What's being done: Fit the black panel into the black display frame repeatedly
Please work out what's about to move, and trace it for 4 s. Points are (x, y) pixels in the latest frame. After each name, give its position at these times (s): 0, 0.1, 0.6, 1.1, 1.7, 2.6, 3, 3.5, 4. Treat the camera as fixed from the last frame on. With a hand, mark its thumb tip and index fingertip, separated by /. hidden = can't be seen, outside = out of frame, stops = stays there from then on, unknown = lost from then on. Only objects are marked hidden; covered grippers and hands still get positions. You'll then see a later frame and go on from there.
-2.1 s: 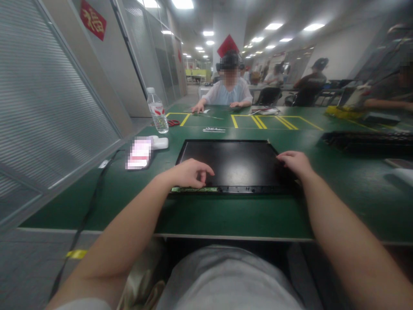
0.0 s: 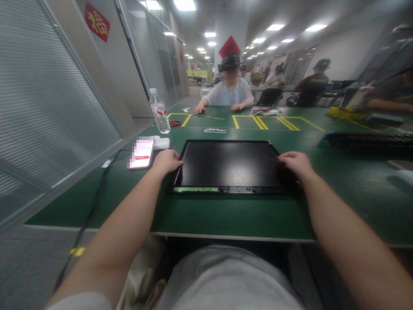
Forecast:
left hand: (183, 165)/(179, 163) (182, 164)/(179, 163) (181, 162)/(179, 163) (181, 164)/(179, 163) (185, 151)/(181, 149) (189, 151)/(183, 145) (193, 154)/(189, 151) (183, 160)/(187, 155) unknown

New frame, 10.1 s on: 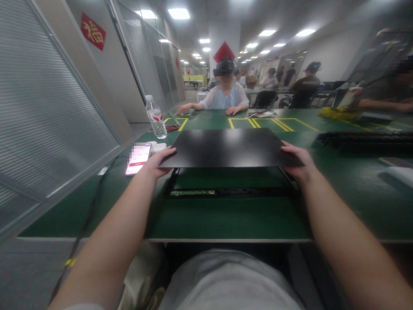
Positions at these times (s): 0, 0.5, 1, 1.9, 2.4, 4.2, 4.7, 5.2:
flat black panel: (229, 147) (225, 152) (223, 157) (226, 160) (227, 161) stops
left hand: (178, 151)/(176, 145) (176, 152)/(175, 144) (176, 156)/(176, 150) (181, 160)/(180, 154) (184, 161)/(182, 155) (186, 162)/(184, 159) stops
right hand: (280, 150)/(275, 142) (278, 153)/(275, 150) (280, 154)/(278, 152) (280, 155)/(280, 155) (279, 155)/(280, 155) (279, 160)/(278, 159) stops

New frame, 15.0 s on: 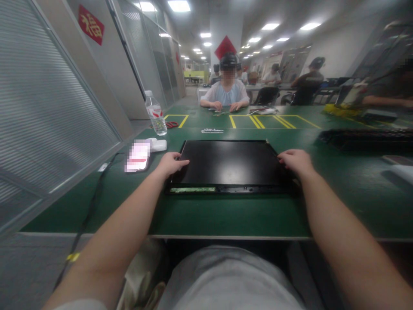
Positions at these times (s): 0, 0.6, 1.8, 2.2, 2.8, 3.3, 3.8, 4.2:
left hand: (192, 163)/(185, 161) (191, 164)/(185, 163) (184, 151)/(182, 149) unknown

